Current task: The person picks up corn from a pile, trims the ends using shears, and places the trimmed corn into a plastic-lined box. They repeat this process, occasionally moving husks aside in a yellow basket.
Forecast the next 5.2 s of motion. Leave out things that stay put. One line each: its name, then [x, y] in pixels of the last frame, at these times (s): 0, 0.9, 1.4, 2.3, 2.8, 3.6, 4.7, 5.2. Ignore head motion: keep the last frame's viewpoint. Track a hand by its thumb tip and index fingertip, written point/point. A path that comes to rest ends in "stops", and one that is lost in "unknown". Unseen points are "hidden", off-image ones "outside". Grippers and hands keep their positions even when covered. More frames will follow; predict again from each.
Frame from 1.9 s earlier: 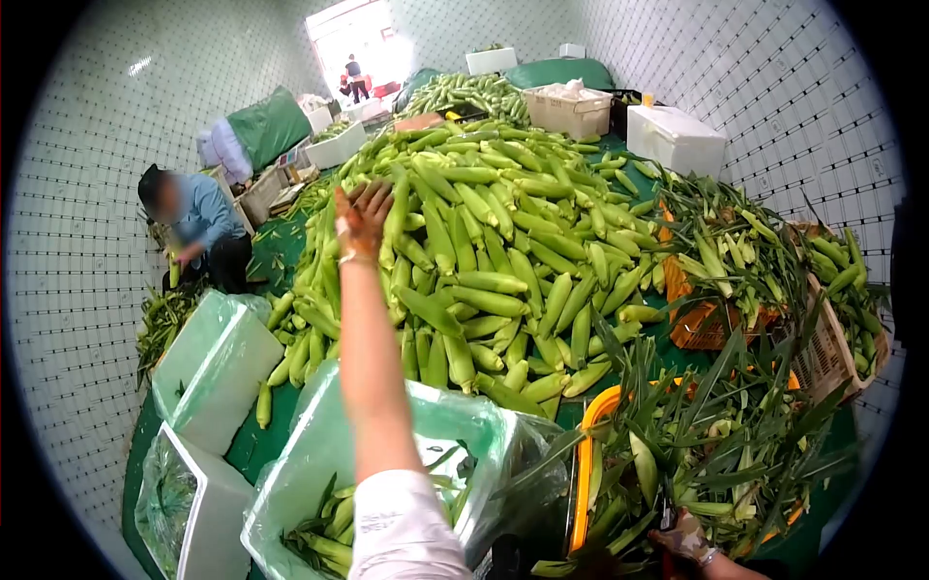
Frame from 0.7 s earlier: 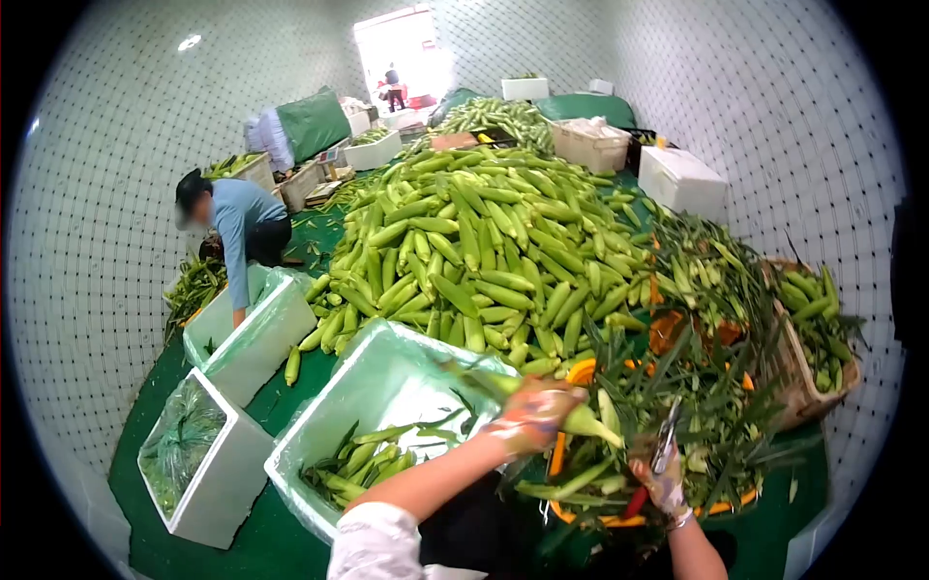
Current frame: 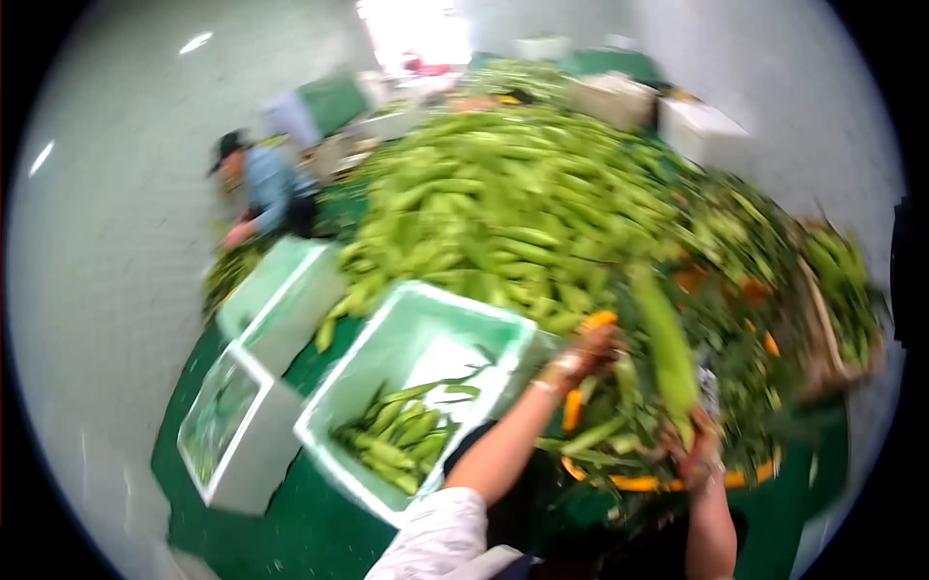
red-handled shears: [705, 406] [644, 418] [668, 426] [660, 445] [660, 456] [684, 458] [637, 455] [635, 455]
green ear of corn: [666, 348] [588, 328] [623, 359] [627, 454] [645, 429] [628, 431] [510, 158] hidden
left hand: [605, 329]/[618, 335] [527, 314]/[541, 312] [571, 322]/[574, 321] [660, 389]/[659, 392] [648, 402]/[642, 391] [644, 438]/[649, 416] [487, 155]/[495, 150] [387, 433]/[385, 436]
right hand: [696, 410]/[676, 406] [625, 422]/[649, 402] [654, 429]/[675, 417] [638, 447]/[655, 433] [646, 447]/[652, 430] [669, 463]/[668, 471] [624, 461]/[636, 442] [617, 463]/[628, 453]

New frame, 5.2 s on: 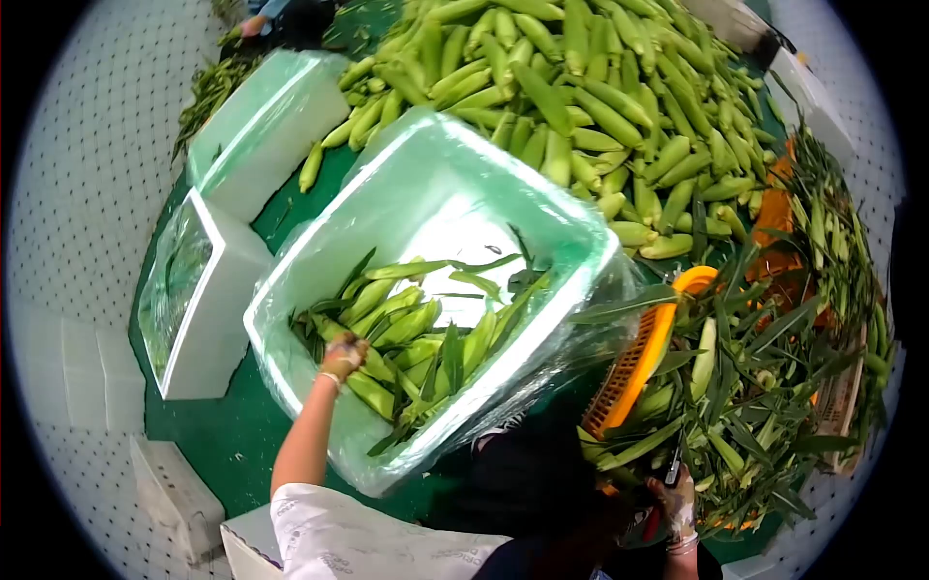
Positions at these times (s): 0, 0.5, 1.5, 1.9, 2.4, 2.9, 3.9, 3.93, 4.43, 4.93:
red-handled shears: [671, 478] [662, 472] [722, 511] [716, 524] [713, 540] [739, 500] [762, 490] [757, 486] [745, 495] [715, 540]
green ear of corn: hidden hidden [757, 433] [756, 439] [765, 433] [750, 442] [724, 419] [726, 421] [713, 449] [701, 499]
left hand: [364, 339]/[361, 340] [360, 342]/[327, 343] [754, 395]/[753, 404] [773, 385]/[764, 385] [797, 376]/[789, 352] [782, 391]/[778, 399] [732, 433]/[750, 371] [733, 438]/[745, 378] [702, 477]/[720, 419] [751, 491]/[730, 480]
right hand: [651, 483]/[664, 467] [644, 470]/[660, 455] [713, 501]/[759, 486] [691, 535]/[710, 510] [691, 558]/[694, 542] [740, 496]/[732, 481] [750, 501]/[773, 486] [747, 499]/[772, 484] [738, 495]/[731, 493] [706, 550]/[706, 521]

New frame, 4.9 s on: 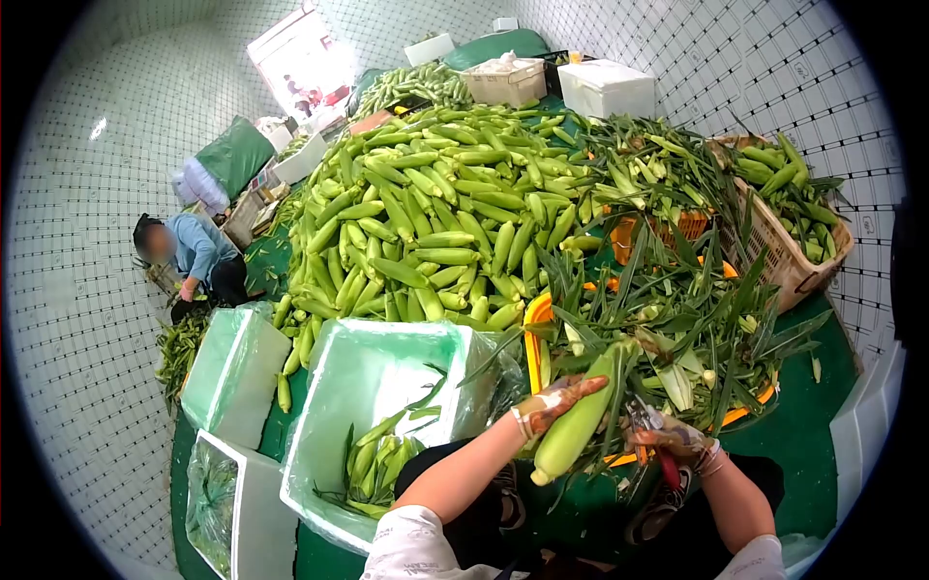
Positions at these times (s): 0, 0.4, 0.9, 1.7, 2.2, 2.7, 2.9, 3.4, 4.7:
red-handled shears: [650, 429] [671, 409] [642, 429] [635, 418] [682, 378] [645, 405] [647, 406] [639, 431] [615, 413]
left hand: [607, 380]/[608, 389] [610, 375]/[604, 373] [576, 380]/[578, 376] [607, 412]/[588, 392] [589, 396]/[574, 378] [584, 391]/[589, 384] [593, 407]/[587, 381] [590, 380]/[576, 382] [324, 203]/[329, 190]
right hand: [638, 439]/[631, 425] [656, 417]/[648, 406] [624, 447]/[631, 418] [627, 431]/[655, 399] [662, 386]/[675, 380] [657, 417]/[672, 398] [646, 425]/[669, 401] [625, 442]/[622, 434] [602, 426]/[607, 422]

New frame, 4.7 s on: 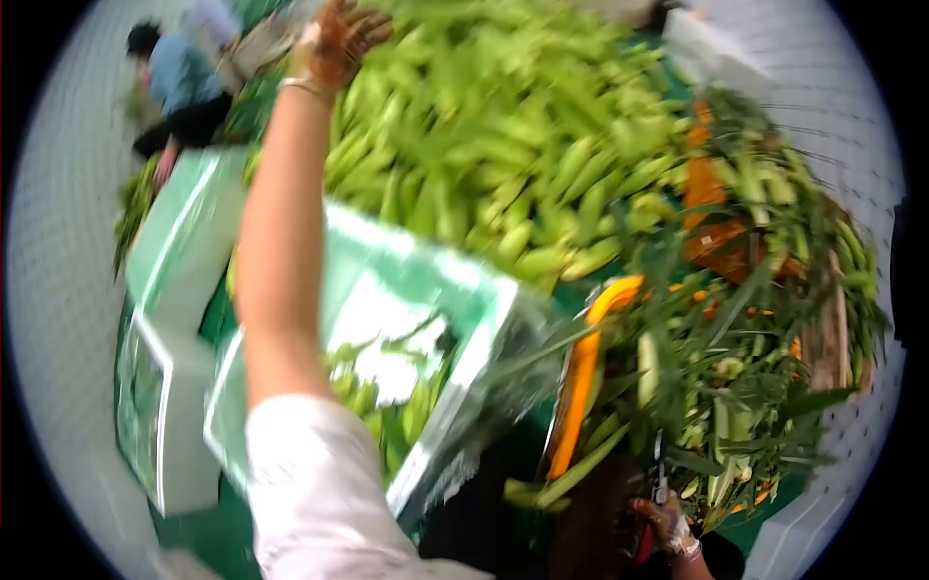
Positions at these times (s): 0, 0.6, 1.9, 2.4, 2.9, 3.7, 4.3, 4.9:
red-handled shears: [658, 493] [692, 470] [727, 498] [757, 482] [733, 497] [714, 533] [691, 548] outside
green ear of corn: hidden hidden [695, 492] [684, 496] [659, 365] [665, 482] [677, 522] [668, 571]
left hand: [330, 4]/outside [351, 390]/[344, 387] [728, 467]/[718, 431] [719, 463]/[708, 438] [593, 346]/[616, 329] [711, 456]/[702, 418] [674, 547]/[682, 496] outside/[685, 550]
right hand: [638, 505]/[642, 496] [681, 469]/[702, 443] [700, 520]/[731, 477] [737, 490]/[750, 472] [723, 502]/[758, 481] [690, 551]/[717, 515] [671, 566]/[694, 534] outside

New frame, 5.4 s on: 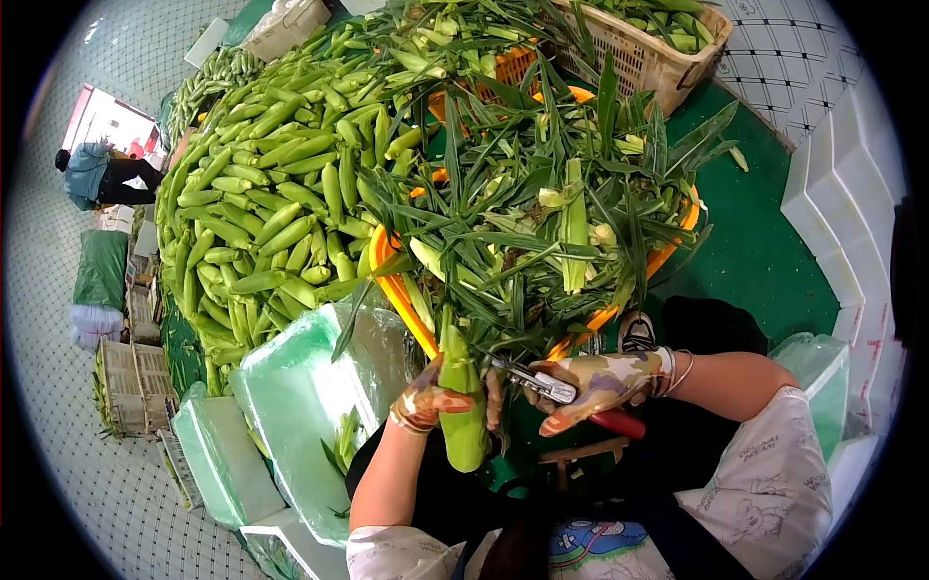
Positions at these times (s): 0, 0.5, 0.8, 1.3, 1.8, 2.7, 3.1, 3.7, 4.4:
red-handled shears: [556, 390] [542, 313] [567, 234] [491, 321] [526, 234] [522, 332] [520, 302] [487, 302] [468, 338]
green ear of corn: [462, 402] [480, 392] [425, 377] [144, 232] hidden hidden hidden hidden hidden
green ear of corn: hidden hidden hidden hidden hidden [407, 306] [423, 307] [419, 340] [339, 292]
left hand: [458, 403]/[492, 376] [488, 391]/[518, 370] [405, 326]/[432, 325] [147, 256]/[152, 240] [364, 456]/[358, 458] [425, 335]/[416, 299] [396, 284]/[402, 271] [365, 302]/[383, 278] [288, 303]/[302, 288]
right hand: [549, 429]/[539, 401] [515, 345]/[524, 314] [533, 248]/[539, 250] [481, 353]/[488, 308] [527, 253]/[524, 225] [499, 360]/[490, 334] [506, 339]/[494, 290] [473, 323]/[469, 296] [453, 354]/[464, 290]

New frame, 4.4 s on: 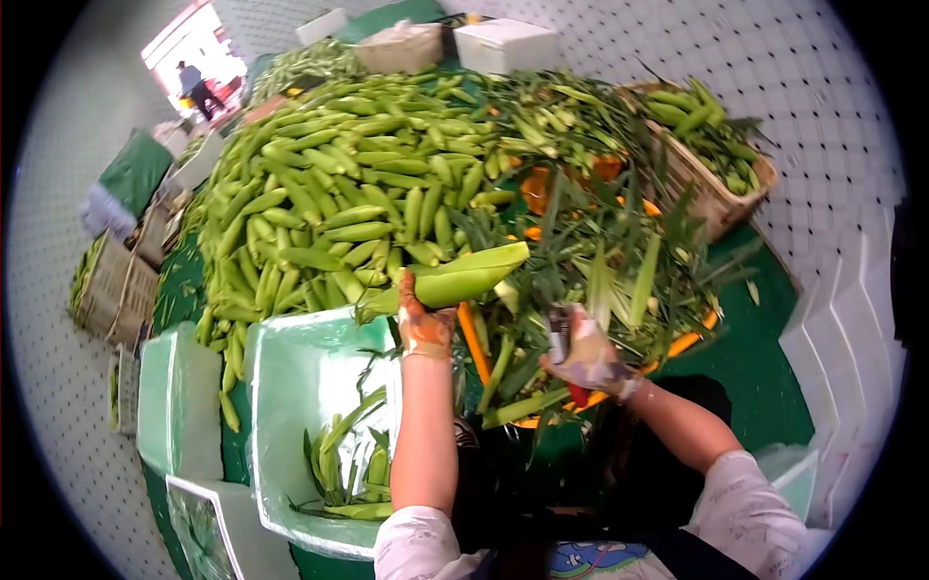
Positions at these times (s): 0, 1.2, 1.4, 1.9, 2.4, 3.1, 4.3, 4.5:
red-handled shears: [560, 345] [612, 353] [628, 362] [614, 336] [638, 342] [600, 342] [632, 346] [659, 314]
green ear of corn: [454, 281] [523, 298] [540, 301] [554, 335] [515, 333] [534, 300] [544, 370] [555, 365]
left hand: [405, 271]/[419, 266] [482, 271]/[493, 267] [499, 267]/[502, 262] [534, 288]/[545, 283] [487, 282]/[499, 283] [512, 265]/[534, 270] [553, 348]/[561, 351] [555, 354]/[569, 349]
right hand: [546, 354]/[567, 309] [598, 362]/[600, 368] [610, 352]/[604, 360] [597, 332]/[593, 330] [632, 314]/[626, 324] [578, 364]/[577, 339] [624, 369]/[611, 345] [638, 328]/[635, 335]

